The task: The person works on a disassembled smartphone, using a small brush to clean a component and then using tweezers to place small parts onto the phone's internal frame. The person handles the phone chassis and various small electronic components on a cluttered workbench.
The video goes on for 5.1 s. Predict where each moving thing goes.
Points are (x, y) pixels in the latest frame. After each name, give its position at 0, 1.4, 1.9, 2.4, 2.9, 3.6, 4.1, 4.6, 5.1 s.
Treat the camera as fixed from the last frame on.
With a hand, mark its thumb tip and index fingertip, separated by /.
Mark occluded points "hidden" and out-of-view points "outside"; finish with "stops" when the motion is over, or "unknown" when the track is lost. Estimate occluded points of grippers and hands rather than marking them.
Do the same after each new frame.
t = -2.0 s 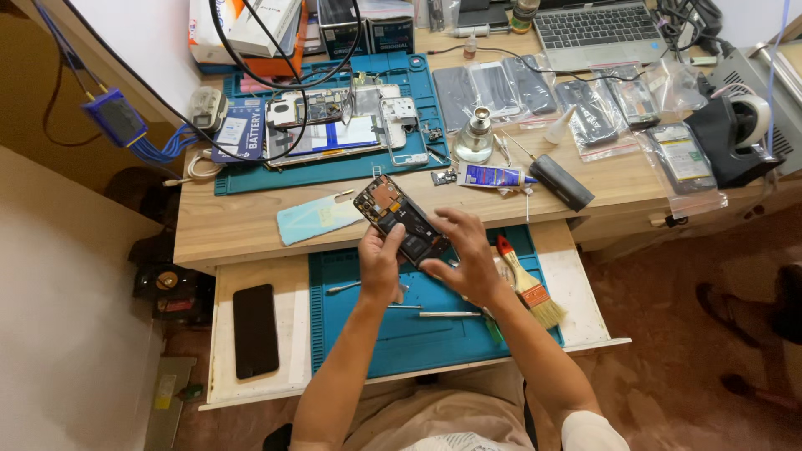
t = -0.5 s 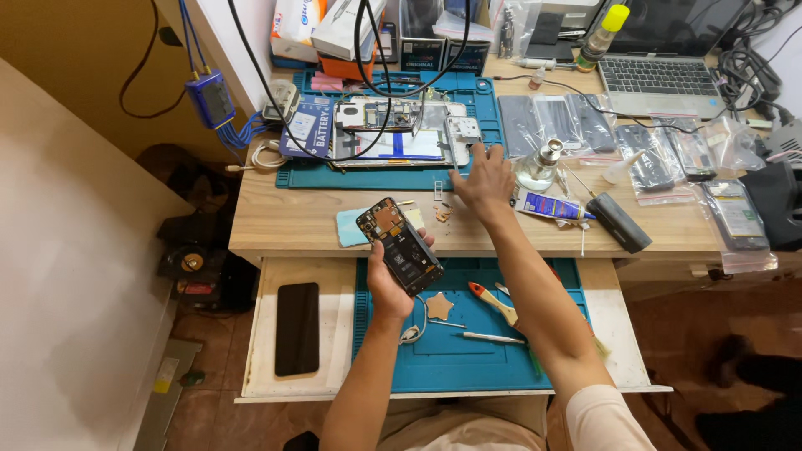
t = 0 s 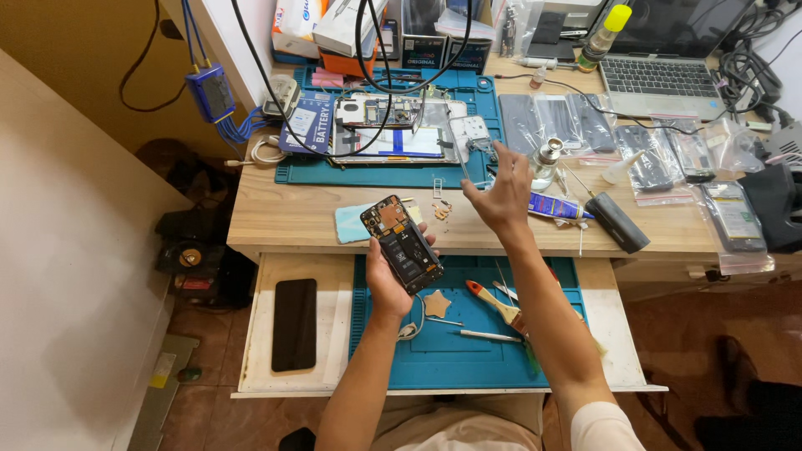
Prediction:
opened black smartphone chassis: (402, 244) (361, 213) (360, 215) (370, 213) (369, 219) stops
silver phone mid-frame: (475, 152) (498, 220) (497, 222) (481, 225) (459, 268) (447, 270) (447, 273) (461, 266) (473, 270)
small orange flex cable component: (440, 213) (440, 213) (440, 213) (440, 213) (440, 213) (440, 213) (446, 206) (479, 258) (476, 260)
left hand: (368, 237)/(407, 221) (379, 216)/(351, 195) (372, 216)/(344, 200) (392, 217)/(364, 191) (432, 244)/(439, 239) (430, 250)/(433, 247) (431, 252)/(435, 250) (440, 242)/(445, 235) (460, 246)/(468, 242)
right hand: (466, 184)/(496, 143) (483, 253)/(516, 212) (495, 258)/(522, 215) (500, 262)/(508, 221) (499, 216)/(482, 226) (451, 206)/(453, 207) (458, 200)/(456, 202) (491, 243)/(490, 245) (485, 252)/(486, 250)

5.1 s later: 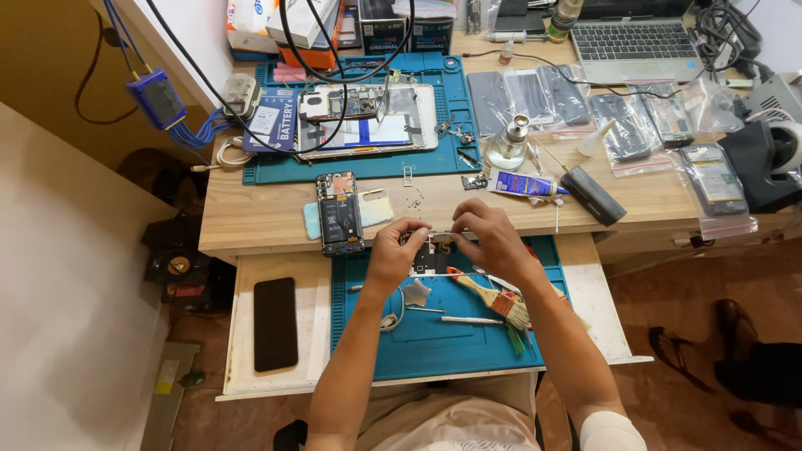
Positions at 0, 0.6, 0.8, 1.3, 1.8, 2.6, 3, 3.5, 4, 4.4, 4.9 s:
silver phone mid-frame: (441, 254) (442, 252) (442, 253) (439, 249) (450, 228) (452, 218) stops
small orange flex cable component: (445, 244) (444, 239) (443, 240) (447, 238) (476, 244) (490, 244) (464, 245) (462, 247) (438, 245) (434, 245) (443, 250)
silver precision craft knife: (470, 319) (470, 319) (470, 319) (470, 319) (470, 319) (470, 319) (470, 319) (470, 319) (468, 320) (473, 322) (495, 262)
left hand: (426, 231)/(433, 227) (428, 231)/(436, 222) (431, 233)/(436, 223) (416, 235)/(426, 226) (440, 232)/(429, 213) (435, 222)/(444, 205) (459, 250)/(465, 240) (457, 251)/(459, 244) (434, 236)/(435, 230) (429, 239)/(432, 232) (443, 249)/(443, 241)
right hand: (454, 235)/(454, 234) (450, 234)/(454, 230) (451, 234)/(453, 231) (454, 233)/(456, 233) (484, 247)/(484, 245) (493, 248)/(495, 249) (470, 249)/(471, 252) (469, 249)/(467, 248) (476, 319)/(471, 309) (477, 323)/(472, 317) (476, 259)/(477, 256)

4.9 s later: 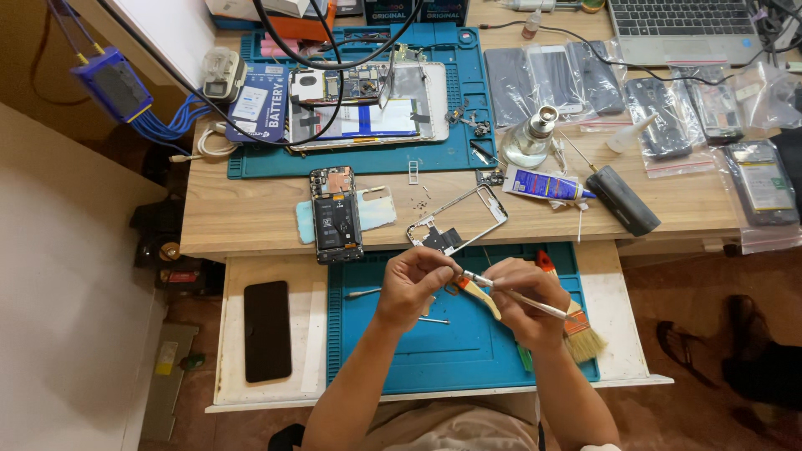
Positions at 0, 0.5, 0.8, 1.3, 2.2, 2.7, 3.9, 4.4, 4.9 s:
silver precision craft knife: (514, 294) (547, 252) (522, 279) (530, 273) (522, 273) stops
left hand: (453, 271)/(453, 261) (447, 269)/(447, 260) (444, 267)/(446, 254) (449, 274)/(451, 263) (454, 279)/(457, 268) (454, 279)/(458, 269) (455, 281)/(460, 270) (456, 281)/(461, 271) (458, 281)/(467, 272)
right hand: (492, 291)/(493, 287) (540, 255)/(551, 235) (539, 272)/(514, 247) (506, 274)/(492, 260) (485, 274)/(478, 267) (489, 273)/(480, 267) (493, 273)/(482, 266) (498, 271)/(488, 265) (507, 265)/(491, 265)

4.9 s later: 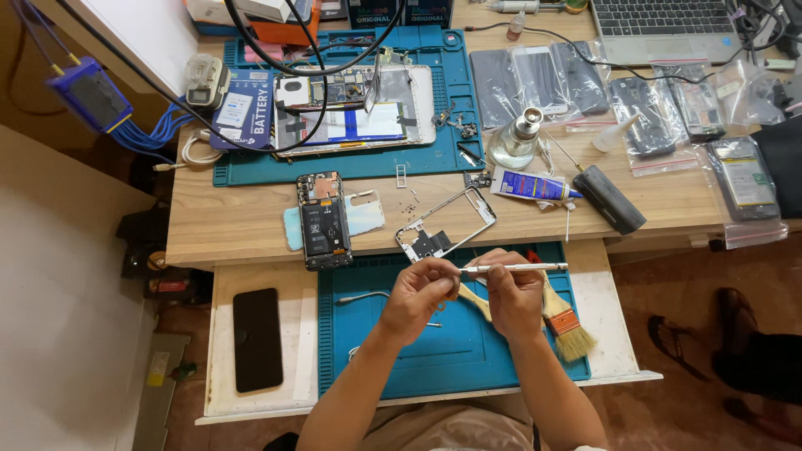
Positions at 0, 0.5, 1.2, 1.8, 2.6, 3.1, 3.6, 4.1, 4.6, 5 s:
silver precision craft knife: (513, 268) (506, 278) (497, 267) (498, 271) (493, 318) stops
left hand: (449, 282)/(457, 272) (451, 276)/(456, 276) (426, 271)/(455, 251) (458, 279)/(457, 263) (446, 269)/(442, 265) (448, 270)/(443, 267) stops
right hand: (496, 265)/(480, 265) (472, 274)/(463, 273) (459, 266)/(454, 259) (460, 275)/(454, 273) (465, 297)/(470, 287) stops

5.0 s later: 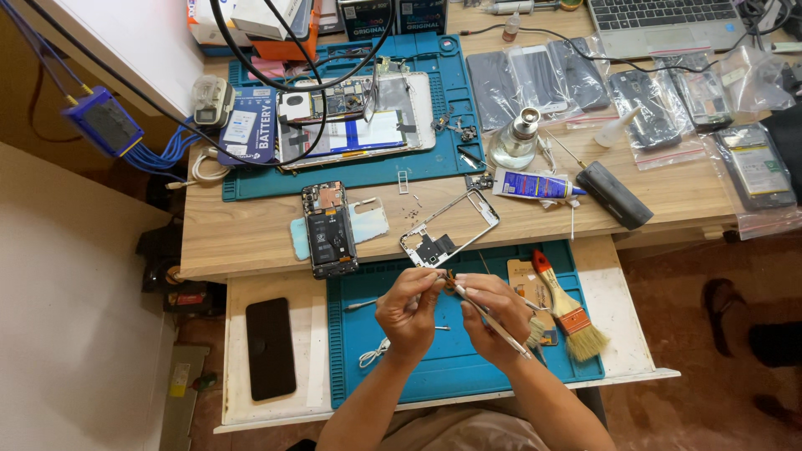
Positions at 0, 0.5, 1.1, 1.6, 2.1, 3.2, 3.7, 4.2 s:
silver precision craft knife: (491, 321) (489, 323) (494, 318) (518, 323) (501, 300) (494, 299) (495, 292) (501, 296)
right hand: (462, 301)/(464, 295) (461, 303)/(461, 297) (465, 299)/(466, 291) (492, 292)/(485, 276) (458, 285)/(462, 275) (455, 283)/(458, 274) (457, 281)/(463, 265) (460, 284)/(469, 270)

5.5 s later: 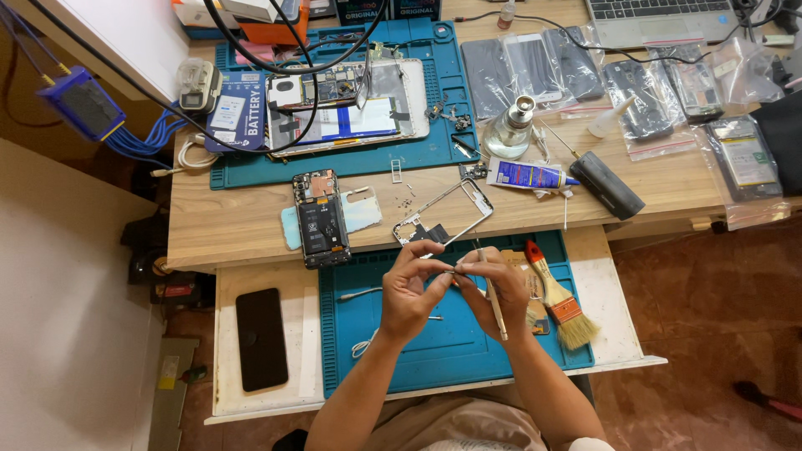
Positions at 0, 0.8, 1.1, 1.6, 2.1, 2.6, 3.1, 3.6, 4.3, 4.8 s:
small orange flex cable component: (452, 271) (455, 257) (443, 255) (441, 254) (442, 253) (441, 255) (455, 259) (449, 269) (431, 266) (421, 258)
silver precision craft knife: (491, 292) (526, 299) (500, 308) (496, 309) (496, 308) (506, 302) (505, 271) (501, 262) (505, 263) (494, 277)
left hand: (449, 276)/(450, 267) (449, 275)/(445, 267) (446, 275)/(440, 270) (443, 273)/(437, 269) (442, 271)/(436, 268) (444, 275)/(438, 270) (460, 282)/(454, 273) (451, 281)/(464, 284) (437, 264)/(441, 272) (431, 260)/(431, 270)
right hand: (454, 274)/(459, 266) (492, 284)/(485, 276) (470, 290)/(470, 280) (468, 287)/(466, 280) (465, 287)/(463, 282) (479, 275)/(478, 264) (466, 269)/(474, 250) (466, 277)/(470, 256) (492, 259)/(472, 238) (461, 273)/(456, 261)

